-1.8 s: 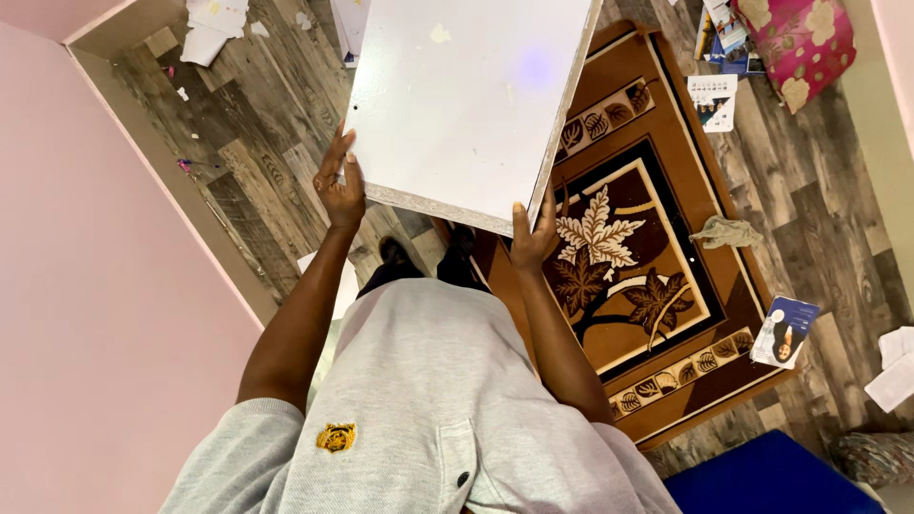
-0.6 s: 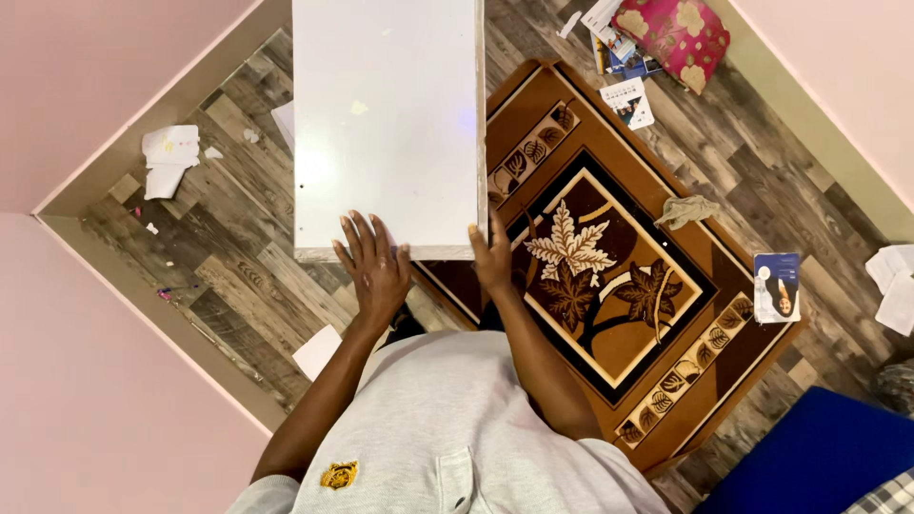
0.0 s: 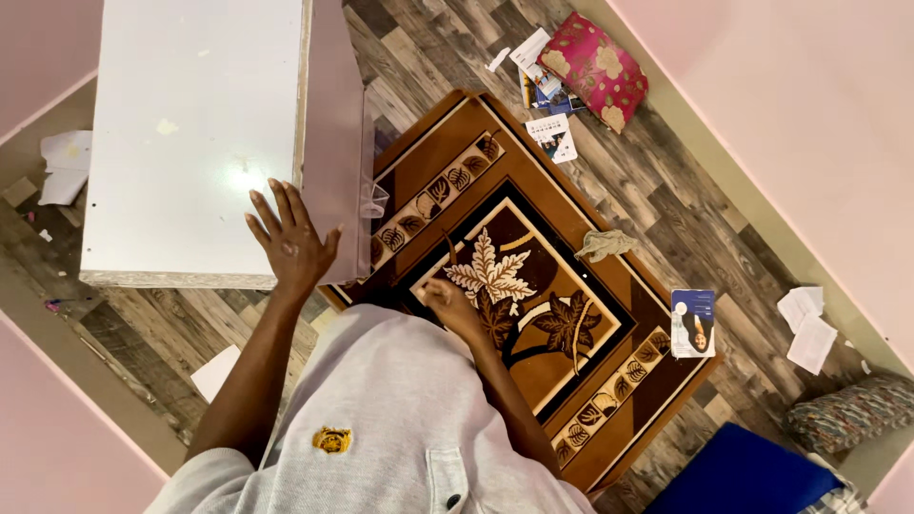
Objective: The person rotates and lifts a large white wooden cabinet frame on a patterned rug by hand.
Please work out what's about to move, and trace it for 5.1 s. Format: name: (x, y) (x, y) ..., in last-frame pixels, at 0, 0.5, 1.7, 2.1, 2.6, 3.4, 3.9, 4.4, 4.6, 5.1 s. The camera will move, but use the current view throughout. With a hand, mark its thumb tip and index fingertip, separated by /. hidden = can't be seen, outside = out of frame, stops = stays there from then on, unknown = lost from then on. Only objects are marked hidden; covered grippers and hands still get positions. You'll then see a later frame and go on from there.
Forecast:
large white wooden cabinet: (221, 121) (221, 121) (221, 121) (241, 114) (243, 94) (242, 105) (213, 106) (135, 94) (120, 94) (106, 91)
left hand: (341, 228)/(285, 186) (338, 125)/(282, 67) outside outside outside outside/(335, 9) outside/(322, 2) outside outside outside
right hand: (419, 295)/(428, 283) (464, 236)/(470, 233) outside outside outside outside outside outside outside outside

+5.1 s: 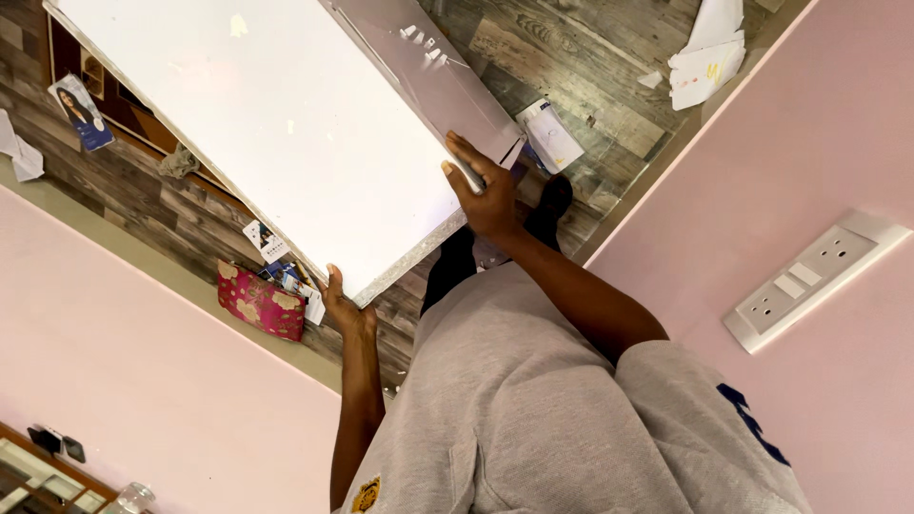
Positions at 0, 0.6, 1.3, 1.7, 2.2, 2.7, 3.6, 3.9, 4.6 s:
large white wooden cabinet: (293, 107) (289, 125) (261, 105) (269, 103) (281, 108) (279, 115) (265, 117) stops
left hand: (333, 267)/(322, 253) (345, 267)/(330, 255) (336, 269)/(329, 252) (341, 262)/(328, 247) (342, 261)/(331, 245) (357, 276)/(351, 248) (301, 289)/(304, 272) (212, 233)/(220, 215) (50, 69)/(72, 51)
right hand: (446, 169)/(448, 143) (449, 179)/(450, 144) (454, 173)/(460, 140) (457, 171)/(461, 140) (459, 174)/(460, 141) (467, 162)/(474, 144) (266, 205)/(271, 150) (175, 143)/(170, 78) outside

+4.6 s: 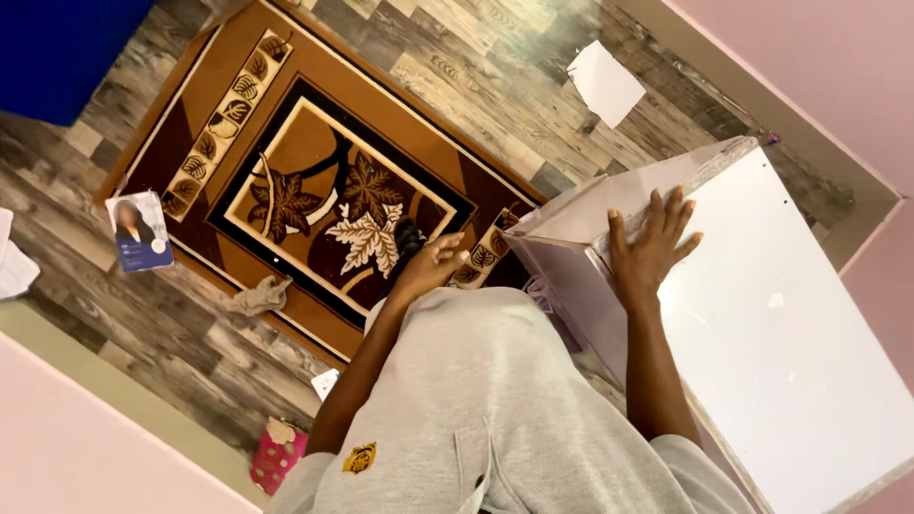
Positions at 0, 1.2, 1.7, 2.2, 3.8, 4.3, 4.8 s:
large white wooden cabinet: (743, 336) (743, 336) (702, 311) (681, 306) (658, 393) (712, 365) (852, 321)
left hand: (466, 255)/(459, 235) (735, 147)/(767, 130) (726, 173)/(762, 176) (722, 161)/(747, 173) unknown
right hand: (610, 218)/(654, 196) (617, 192)/(660, 212) (618, 190)/(656, 246) (600, 232)/(583, 288) (671, 432)/(663, 442) (725, 384)/(708, 406) (865, 302)/(847, 333)

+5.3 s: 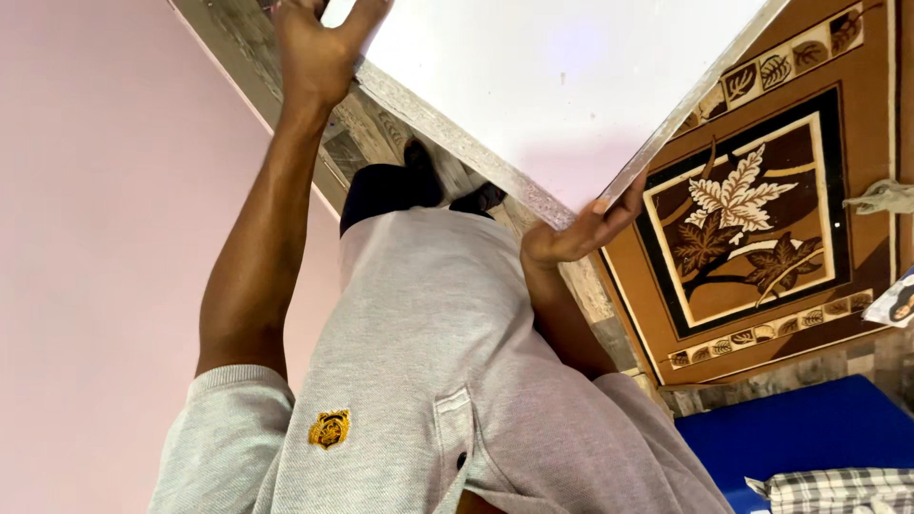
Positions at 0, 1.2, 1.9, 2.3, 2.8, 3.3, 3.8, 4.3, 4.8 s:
large white wooden cabinet: (550, 79) (493, 90) (472, 77) (478, 81) (490, 92) (487, 111) (482, 109) (454, 85) (453, 63)
left hand: outside (323, 143)/(323, 114) (310, 128)/(310, 100) (306, 130)/(305, 96) (302, 129)/(295, 71) (307, 136)/(314, 78) (308, 132)/(311, 74) (303, 129)/(306, 75) (294, 112)/(296, 88)
right hand: (563, 198)/(603, 197) (489, 261)/(518, 239) (469, 256)/(520, 236) (471, 255)/(518, 234) (480, 260)/(515, 238) (489, 273)/(515, 239) (489, 268)/(519, 235) (483, 270)/(515, 235) (467, 269)/(511, 236)

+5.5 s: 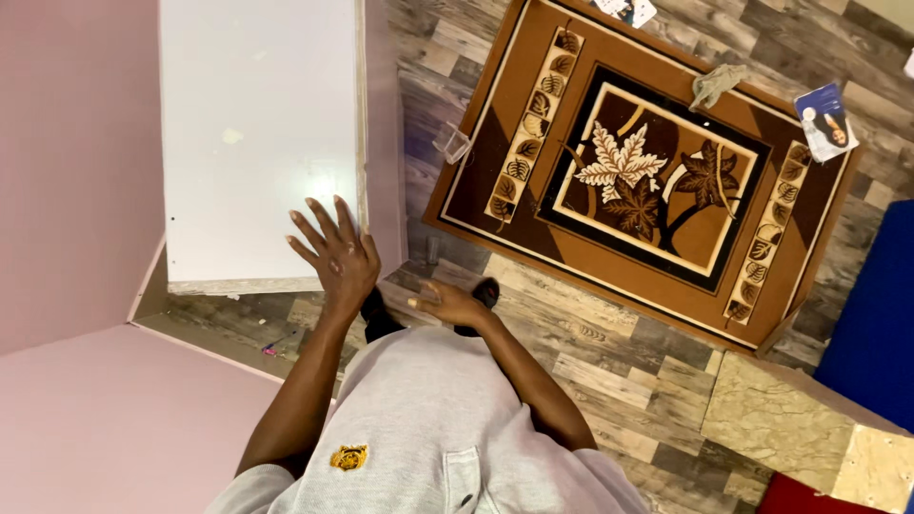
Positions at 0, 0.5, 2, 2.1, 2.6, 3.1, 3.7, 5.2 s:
large white wooden cabinet: (271, 121) (271, 121) (271, 121) (271, 121) (271, 121) (315, 90) (298, 108) (251, 135)
left hand: (365, 227)/(334, 196) (399, 188)/(338, 147) outside outside outside outside outside outside
right hand: (413, 301)/(423, 277) (545, 246)/(546, 241) outside outside outside outside outside outside

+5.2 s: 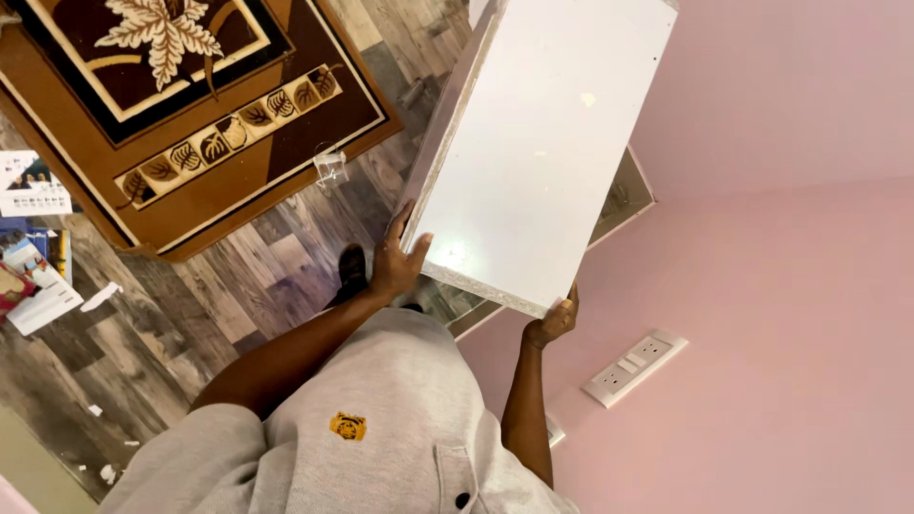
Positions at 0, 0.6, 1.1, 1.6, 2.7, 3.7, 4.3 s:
large white wooden cabinet: (536, 143) (534, 144) (550, 138) (591, 65) (661, 24) (695, 16) outside
left hand: (430, 236)/(410, 201) (427, 246)/(409, 198) (433, 236)/(433, 201) (500, 154)/(508, 125) (610, 25)/(604, 17) outside outside
right hand: (568, 301)/(572, 274) (571, 304)/(558, 286) (583, 298)/(568, 266) (648, 218)/(650, 200) (708, 165)/(694, 149) (690, 140)/(681, 122) (653, 100)/(651, 89)

